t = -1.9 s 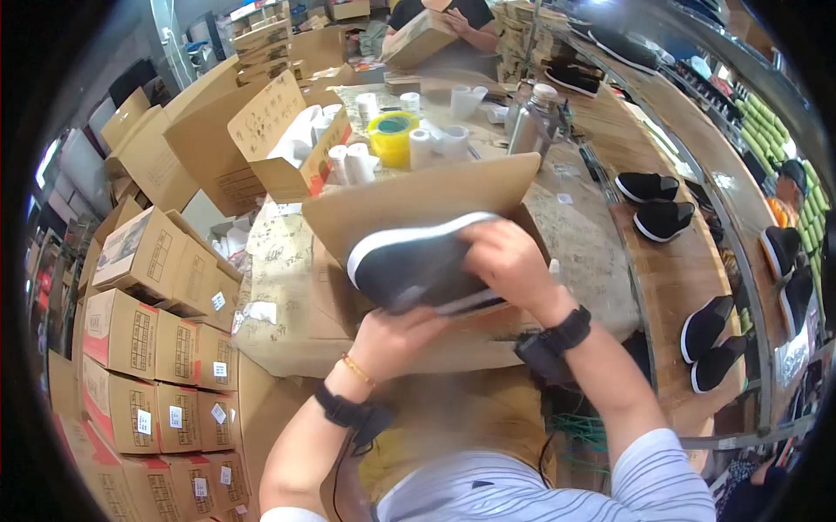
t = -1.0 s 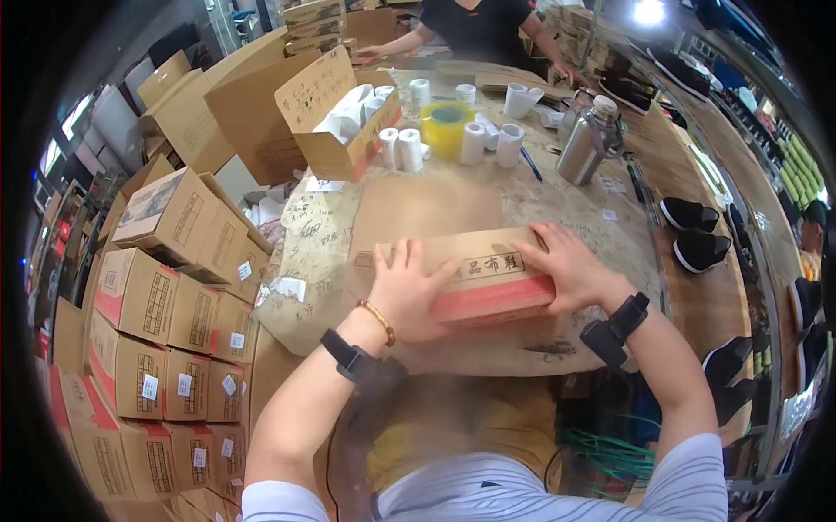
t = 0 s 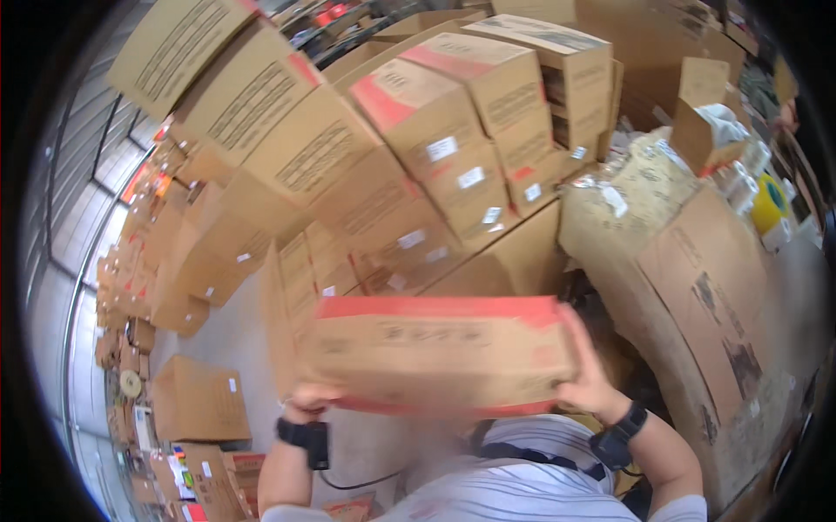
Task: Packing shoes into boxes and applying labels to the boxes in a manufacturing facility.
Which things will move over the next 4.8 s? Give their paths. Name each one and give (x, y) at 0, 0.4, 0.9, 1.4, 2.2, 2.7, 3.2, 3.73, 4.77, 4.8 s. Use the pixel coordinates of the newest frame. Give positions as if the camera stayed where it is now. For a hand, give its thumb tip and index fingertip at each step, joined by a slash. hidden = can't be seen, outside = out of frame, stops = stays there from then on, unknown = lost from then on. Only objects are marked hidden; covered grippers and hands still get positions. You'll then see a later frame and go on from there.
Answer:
brown shoebox with red stripe: (438, 354) (251, 224) hidden hidden hidden hidden hidden hidden hidden hidden
brown shoebox with landscape print: (712, 300) (712, 300) (712, 300) (712, 300) (718, 307) (720, 308) (683, 265) (751, 291) (760, 316) (767, 321)
left hand: (339, 397)/(341, 348) (245, 265)/(201, 221) (287, 217)/(276, 198) (307, 237)/(301, 228) (645, 280)/(655, 254) (621, 250)/(629, 212) (590, 247)/(592, 227) (725, 205)/(723, 204) (742, 251)/(763, 216) (750, 242)/(768, 207)
right hand: (552, 389)/(564, 309) (477, 377)/(466, 350) (516, 368)/(517, 348) (533, 357)/(535, 335) (714, 398)/(745, 392) (716, 384)/(745, 394) (709, 380)/(727, 359) (794, 332)/(798, 306) (783, 357)/(802, 337) (788, 360)/(806, 342)

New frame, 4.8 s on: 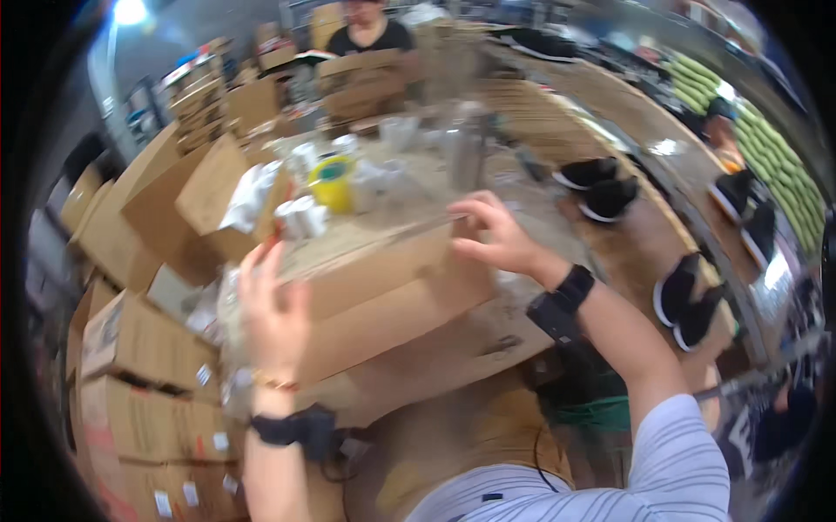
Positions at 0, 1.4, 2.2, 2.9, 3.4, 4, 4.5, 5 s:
brown shoebox with landscape print: (385, 298) (342, 273) (355, 278) (373, 292) (384, 320) (66, 304) hidden hidden
black shoe with orange sole: (731, 193) (444, 248) (380, 328) hidden hidden hidden hidden hidden
black shoe with orange sole: (760, 235) (538, 269) (372, 292) hidden hidden hidden hidden hidden
left hand: (303, 286)/(278, 245) (397, 311)/(388, 276) (325, 314)/(262, 281) (358, 361)/(339, 291) (355, 379)/(329, 343) unknown
right hand: (457, 249)/(452, 212) (535, 274)/(507, 267) (433, 265)/(428, 255) (439, 308)/(396, 261) (464, 297)/(448, 279) (384, 366)/(369, 331) (443, 342)/(437, 334) (727, 102)/(741, 77)

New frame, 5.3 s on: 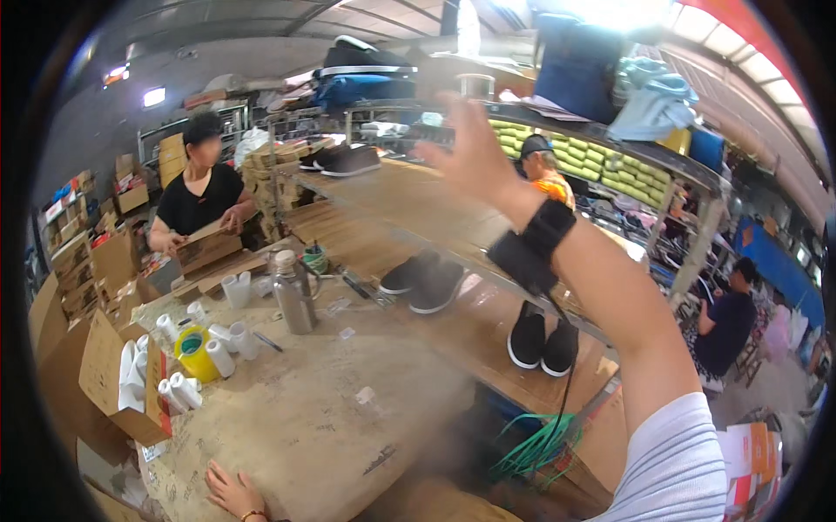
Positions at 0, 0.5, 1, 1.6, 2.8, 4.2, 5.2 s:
steel thermos cup lid: (475, 86) (483, 81) (446, 69) (283, 390) outside hidden (295, 247)
left hand: (235, 478)/(207, 460) (242, 484)/(210, 471) (243, 478)/(215, 468) stops
right hand: (427, 137)/(447, 93) (465, 85)/(479, 84) (426, 76)/(475, 46) (300, 428)/(297, 322) outside outside (309, 254)/(286, 233)

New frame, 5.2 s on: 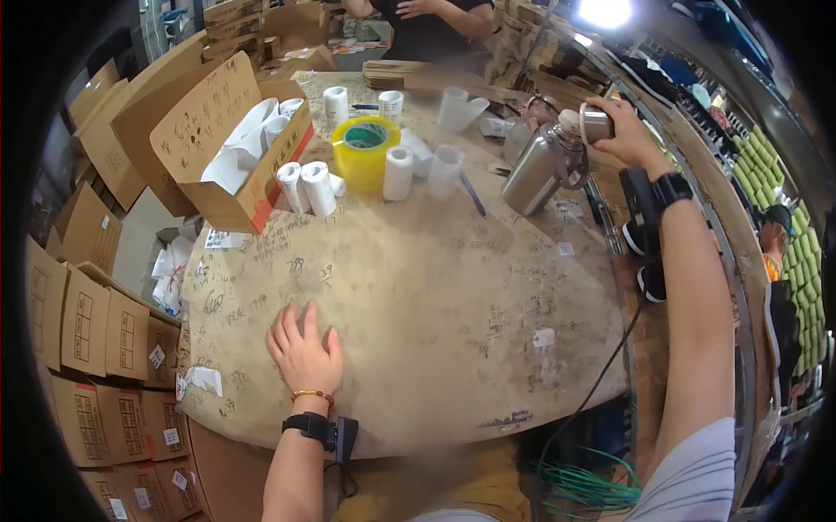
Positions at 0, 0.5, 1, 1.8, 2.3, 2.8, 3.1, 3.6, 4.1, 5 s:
steel thermos cup lid: (596, 124) (570, 126) stops
left hand: (330, 334)/(309, 306) (331, 335)/(311, 304) (331, 336)/(311, 304) (333, 336)/(315, 305) (324, 338)/(308, 304) (313, 328)/(300, 298) (298, 309)/(291, 285) (480, 361)/(473, 316) (530, 429)/(546, 391) (483, 450)/(494, 413)
right hand: (601, 143)/(590, 101) (572, 135)/(579, 108) (582, 133)/(558, 109) (570, 113)/(578, 102) (561, 119)/(582, 112) (531, 206)/(569, 182) (521, 477)/(515, 472) outside outside outside/(616, 521)

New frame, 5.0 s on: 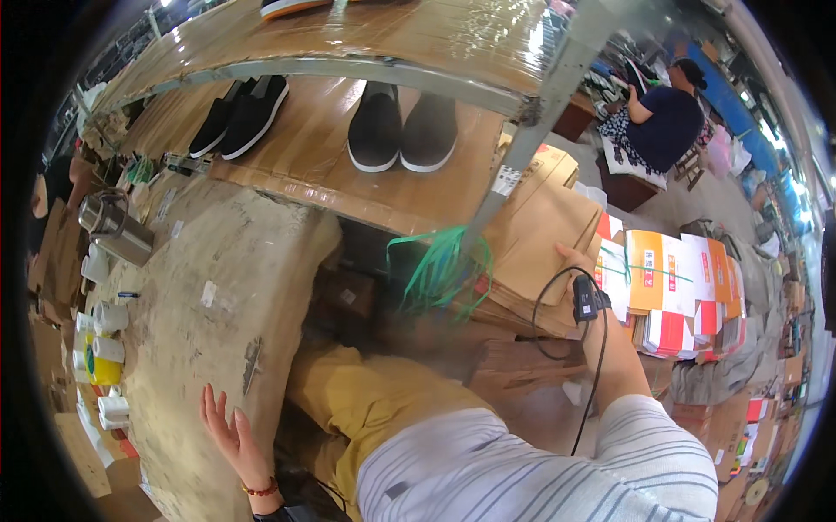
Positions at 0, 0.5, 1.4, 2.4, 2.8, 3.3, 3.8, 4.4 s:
stack of flat red-striped shoeboxes: (538, 241) (592, 204) (550, 357) (190, 403) (180, 405) (213, 406) stops
brown shoebox with red stripe: hidden hidden hidden (192, 399) (182, 402) (148, 448) (139, 403) (146, 389)
left hand: (235, 413)/(208, 388) (238, 400)/(228, 377) (432, 381)/(377, 312) (198, 498)/(193, 490) (209, 518)/(204, 501) outside (110, 452)/(110, 440) (136, 443)/(112, 431)
right hand: (557, 245)/(557, 244) (657, 189)/(649, 183) (752, 302)/(771, 240) (263, 314)/(253, 295) (225, 331)/(223, 306) (208, 369)/(188, 321) (113, 377)/(122, 363) (129, 340)/(106, 317)

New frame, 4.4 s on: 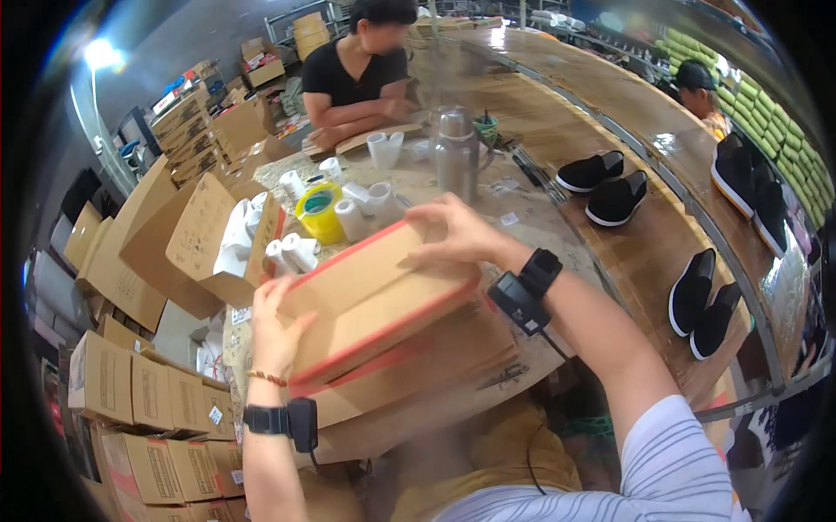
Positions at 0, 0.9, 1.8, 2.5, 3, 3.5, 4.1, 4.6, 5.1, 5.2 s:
brown shoebox with red stripe: (379, 300) (387, 313) (369, 304) (339, 323) (364, 303) (385, 313) (413, 331) (169, 483) hidden hidden
black slip-on shoe with black sole: (589, 171) (593, 176) (539, 301) (373, 349) (387, 343) hidden hidden hidden hidden hidden
black slip-on shoe with black sole: (615, 198) (620, 205) (622, 286) (357, 289) (368, 308) hidden hidden hidden hidden hidden
left hand: (311, 318)/(289, 281) (333, 345)/(321, 308) (370, 373)/(371, 351) (372, 361)/(383, 343) (317, 334)/(261, 311) (367, 378)/(344, 306) (384, 409)/(391, 391) outside/(240, 511) unknown
right hand: (418, 259)/(410, 218) (601, 173)/(615, 168) (565, 309)/(546, 291) (401, 280)/(396, 277) (438, 257)/(438, 235) (455, 319)/(402, 267) (505, 293)/(483, 275) (364, 489)/(308, 437) (365, 467)/(344, 448) (371, 459)/(356, 446)

